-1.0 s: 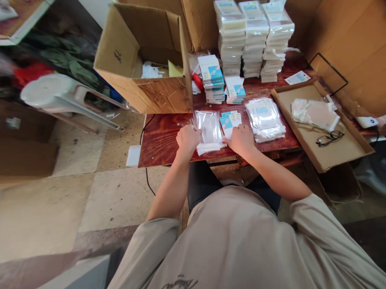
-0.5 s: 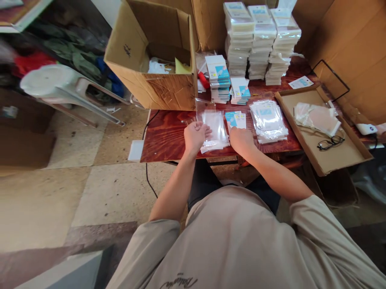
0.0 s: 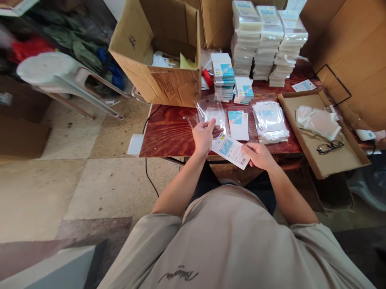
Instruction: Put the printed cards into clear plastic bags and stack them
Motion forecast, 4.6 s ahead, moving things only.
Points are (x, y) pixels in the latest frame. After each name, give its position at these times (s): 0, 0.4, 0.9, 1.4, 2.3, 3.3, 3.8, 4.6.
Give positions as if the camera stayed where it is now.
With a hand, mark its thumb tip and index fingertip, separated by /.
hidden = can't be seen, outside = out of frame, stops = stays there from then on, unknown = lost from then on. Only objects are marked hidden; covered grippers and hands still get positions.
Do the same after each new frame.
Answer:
blue and white printed card: (231, 150) (237, 139) (230, 128) (235, 129) (270, 111) (271, 118) stops
clear plastic bag: (210, 116) (211, 117) (223, 121) (234, 128) (270, 111) (271, 118) stops
blue and white printed card: (238, 125) (238, 125) (238, 125) (238, 125) (238, 125) (238, 122) (235, 140) (236, 141)
clear plastic bag: hidden hidden hidden hidden (217, 122) (205, 113) (209, 118) (228, 131)
left hand: (216, 116)/(213, 124) (226, 125)/(222, 131) (239, 137)/(236, 135) (240, 147)/(234, 151) (236, 132)/(230, 137) (208, 118)/(207, 122) (218, 117)/(214, 125) (235, 134)/(232, 134)
right hand: (240, 147)/(241, 154) (245, 136)/(246, 147) (248, 133)/(247, 129) (240, 138)/(241, 144) (272, 121)/(273, 119) (242, 133)/(242, 135) (246, 140)/(247, 147) (236, 143)/(236, 131)

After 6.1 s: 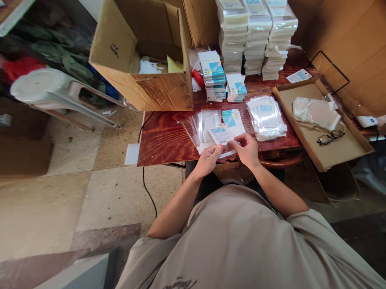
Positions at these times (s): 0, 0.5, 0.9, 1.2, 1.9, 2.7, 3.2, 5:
blue and white printed card: (223, 137) (266, 107) (265, 114) stops
clear plastic bag: (222, 136) (266, 107) (265, 114) stops
blue and white printed card: (233, 120) (233, 120) (233, 122) (233, 123) (238, 143) (245, 146) (248, 141) (239, 137)
clear plastic bag: hidden (210, 125) (207, 125) (199, 118) (200, 119) (200, 122) (197, 121) (201, 118)
left hand: (223, 144)/(231, 148) (218, 128)/(212, 128) (203, 126)/(198, 129) (201, 126)/(200, 125) (213, 122)/(209, 127) (216, 123)/(213, 129) (211, 123)/(208, 130) (227, 136)/(227, 139)
right hand: (227, 141)/(235, 140) (270, 114)/(278, 106) (227, 140)/(235, 135) (238, 140)/(236, 142) (255, 137)/(256, 144) (260, 139)/(260, 145) (266, 136)/(265, 141) (257, 137)/(252, 145)

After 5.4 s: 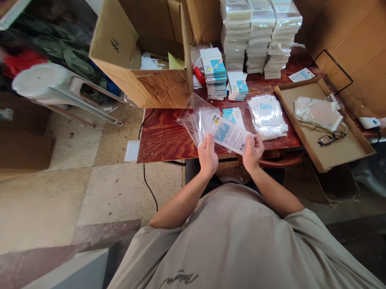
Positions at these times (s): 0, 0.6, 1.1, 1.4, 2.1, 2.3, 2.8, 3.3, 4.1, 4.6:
blue and white printed card: (229, 134) (221, 131) (230, 128) (243, 123) (267, 114) stops
clear plastic bag: (201, 120) (213, 125) (229, 128) (242, 123) (267, 114) stops
blue and white printed card: (233, 116) (233, 116) (233, 116) (233, 116) (233, 116) (233, 116) (233, 124) (243, 120) (238, 136) (228, 133)
clear plastic bag: hidden hidden hidden (210, 123) (210, 123) (210, 123) (209, 125) (206, 116) (212, 121) (217, 123)
left hand: (210, 132)/(220, 136) (233, 144)/(230, 150) (241, 145)/(239, 151) (226, 135)/(226, 138) (211, 134)/(210, 132) (210, 135)/(211, 133) (210, 131)/(199, 126) (201, 122)/(201, 129) (227, 135)/(226, 144) (221, 133)/(221, 142)
right hand: (251, 135)/(247, 145) (236, 138)/(235, 142) (240, 138)/(241, 140) unknown

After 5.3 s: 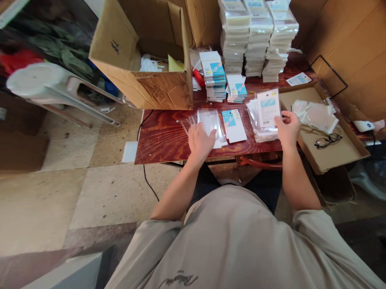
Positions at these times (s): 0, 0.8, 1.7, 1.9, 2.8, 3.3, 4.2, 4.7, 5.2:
blue and white printed card: (234, 126) (234, 125) (234, 125) (234, 126) (237, 129) (233, 122) (229, 120) (234, 129) (235, 128)
clear plastic bag: (209, 125) hidden (202, 117) (203, 118) (208, 126) stops
right hand: (275, 118)/(279, 115) (239, 144)/(237, 140) (238, 147)/(238, 143) (239, 145)/(241, 144) (247, 141)/(241, 140) (229, 134)/(238, 130) (226, 129)/(234, 129) (235, 145)/(241, 135) (242, 145)/(242, 146)

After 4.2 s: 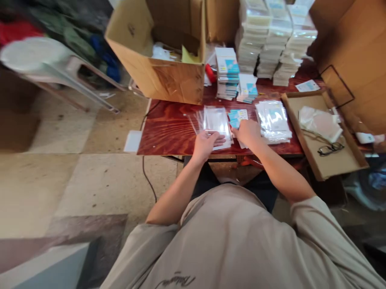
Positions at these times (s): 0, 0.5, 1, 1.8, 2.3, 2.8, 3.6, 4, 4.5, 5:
blue and white printed card: (238, 119) (243, 128) (244, 127) (238, 124) (235, 118) (232, 118) (254, 138) (243, 153) (244, 136) (245, 136)
blue and white printed card: hidden hidden hidden hidden (247, 121) (263, 115) (264, 126) stops
left hand: (222, 131)/(219, 133) (221, 132)/(219, 134) (226, 133)/(222, 135) (245, 128)/(240, 136) (237, 126)/(235, 132) (233, 123)/(229, 129) (217, 130)/(213, 129) (222, 123)/(220, 131) (231, 131)/(226, 136) (231, 131)/(226, 135)
right hand: (234, 128)/(242, 128) (242, 145)/(249, 135) (249, 145)/(250, 146) (248, 140)/(245, 141) (246, 130)/(249, 119) (271, 120)/(268, 115) (261, 146)/(257, 149) (254, 153)/(254, 165) (254, 145)/(249, 154) (258, 140)/(258, 148)

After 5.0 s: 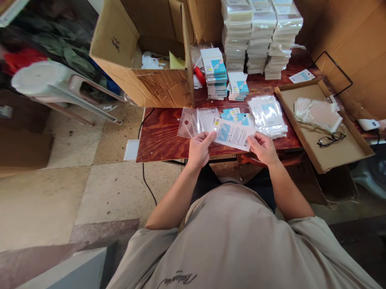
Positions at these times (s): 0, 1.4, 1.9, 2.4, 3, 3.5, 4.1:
blue and white printed card: (233, 135) (219, 139) (213, 133) (267, 114) stops
clear plastic bag: (198, 124) (207, 131) (213, 133) (267, 114) stops
blue and white printed card: (246, 121) (246, 121) (246, 121) (246, 121) (246, 124) (223, 136) (222, 137)
clear plastic bag: hidden hidden hidden (209, 121) (202, 118) (198, 105) (200, 116)
left hand: (218, 132)/(216, 137) (214, 133)/(215, 133) (230, 143)/(226, 141) (231, 134)/(224, 132) (201, 129)/(200, 134) (208, 119)/(208, 126) (224, 131)/(223, 130)
right hand: (247, 138)/(249, 146) (235, 146)/(237, 154) (229, 148)/(235, 151) (269, 118)/(273, 112) (240, 136)/(248, 136) (251, 133)/(246, 134) (239, 137)/(240, 135)

